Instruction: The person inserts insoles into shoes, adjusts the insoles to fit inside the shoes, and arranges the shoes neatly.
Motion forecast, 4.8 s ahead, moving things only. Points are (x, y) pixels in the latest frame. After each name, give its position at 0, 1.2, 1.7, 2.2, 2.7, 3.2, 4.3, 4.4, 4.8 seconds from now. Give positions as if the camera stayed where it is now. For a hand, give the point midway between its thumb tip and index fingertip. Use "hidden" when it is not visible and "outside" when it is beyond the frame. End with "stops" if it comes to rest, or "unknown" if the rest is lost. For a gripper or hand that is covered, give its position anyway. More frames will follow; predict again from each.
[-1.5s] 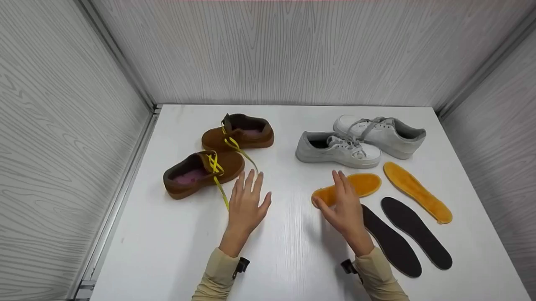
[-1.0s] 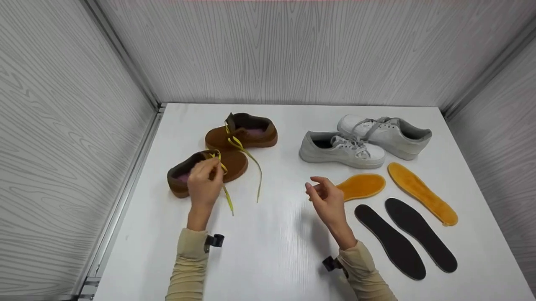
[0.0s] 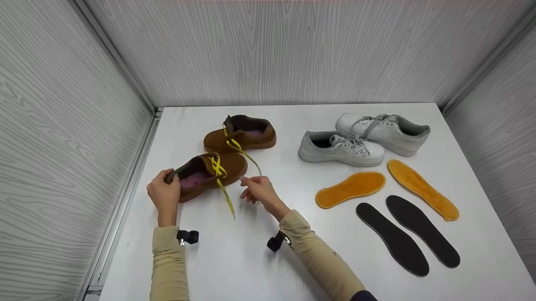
brown shoe with yellow laces: (207, 176) (207, 175) (206, 176) (217, 178) (259, 178) (287, 197) (295, 211) stops
left hand: (171, 168) (173, 170) (172, 174) (185, 187) (235, 194) (272, 215) (287, 224) stops
right hand: (237, 178) (213, 182) (215, 179) (232, 173) (275, 162) (304, 175) (309, 187) stops

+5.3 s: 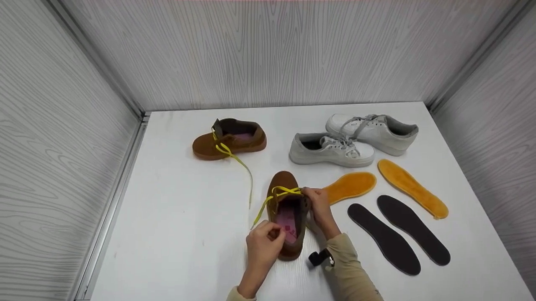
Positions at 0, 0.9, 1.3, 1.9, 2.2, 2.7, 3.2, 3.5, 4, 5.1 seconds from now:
orange fleece insole: (345, 187) (345, 187) (345, 187) (345, 187) (345, 187) (345, 187) (345, 187) (343, 191) (343, 187) (344, 176)
left hand: (279, 225) (279, 186) (278, 183) (277, 177) (276, 177) (283, 177) (312, 177) (315, 179) (315, 184) (320, 180)
right hand: (298, 190) (293, 188) (301, 183) (292, 185) (293, 184) (300, 178) (333, 177) (343, 191) (336, 189) (339, 178)

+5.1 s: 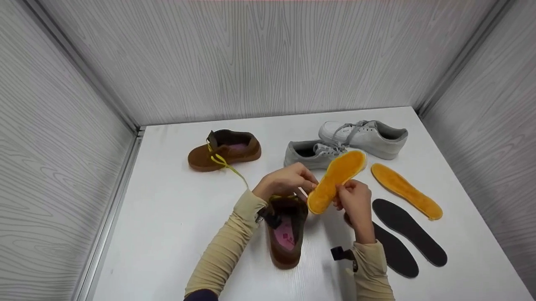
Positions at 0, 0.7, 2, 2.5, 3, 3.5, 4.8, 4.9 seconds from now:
brown shoe with yellow laces: (287, 226) (287, 226) (287, 226) (280, 226) (283, 219) (284, 214) stops
orange fleece insole: (336, 181) (295, 203) (288, 225) (302, 250) (294, 261) (279, 242) (278, 221) (277, 221)
left hand: (315, 186) (289, 176) (278, 183) (279, 193) stops
right hand: (333, 184) (305, 201) (288, 204) (296, 230) (287, 243) (277, 222) (275, 230) (275, 231)

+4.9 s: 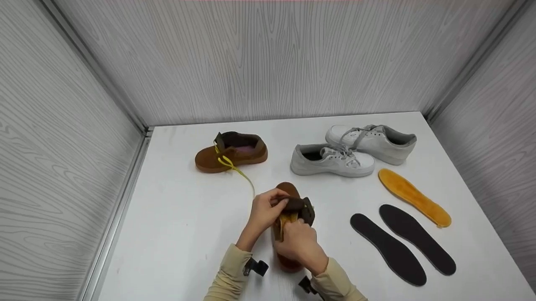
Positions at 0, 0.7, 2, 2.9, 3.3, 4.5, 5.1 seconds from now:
left hand: (285, 194) (285, 194) (286, 193) (285, 193) (284, 193) (274, 214) (274, 222)
right hand: (281, 234) (282, 229) (290, 238) (292, 243) (291, 245) (301, 207) (300, 225)

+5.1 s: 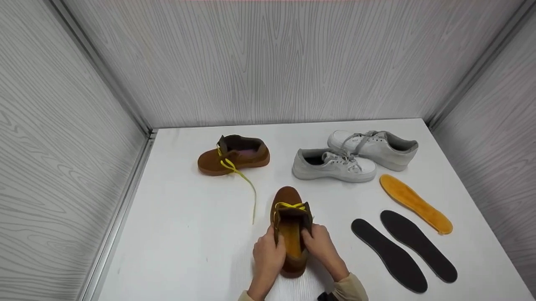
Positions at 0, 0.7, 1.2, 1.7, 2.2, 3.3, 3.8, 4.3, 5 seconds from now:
brown shoe with yellow laces: (291, 231) (251, 214) (207, 214) (210, 220) (214, 221) (217, 215) (217, 216) (219, 207) (219, 207)
orange fleece insole: (291, 237) (253, 221) (216, 218) (215, 222) (217, 224) (218, 224) (217, 224) (218, 224) hidden
left hand: (275, 225) (235, 209) (199, 205) (198, 211) (201, 211) (200, 212) (200, 196) (218, 166) (230, 154)
right hand: (301, 229) (264, 212) (228, 208) (226, 212) (230, 213) (230, 214) (232, 211) (241, 192) (263, 164)

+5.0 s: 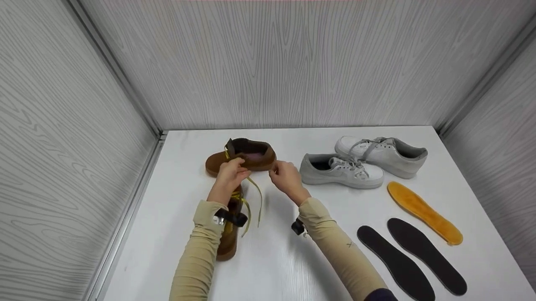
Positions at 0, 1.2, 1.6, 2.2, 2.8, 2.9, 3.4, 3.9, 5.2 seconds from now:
brown shoe with yellow laces: (242, 156) (241, 157) (241, 158) (244, 156) (253, 151) (256, 151) (268, 153) (279, 161) (300, 228)
left hand: (237, 157) (242, 153) (244, 155) (243, 156) (246, 151) (247, 152) (254, 153) (261, 160) (282, 223)
right hand: (269, 168) (267, 151) (267, 152) (269, 151) (274, 153) (275, 151) (280, 147) (294, 156) (312, 222)

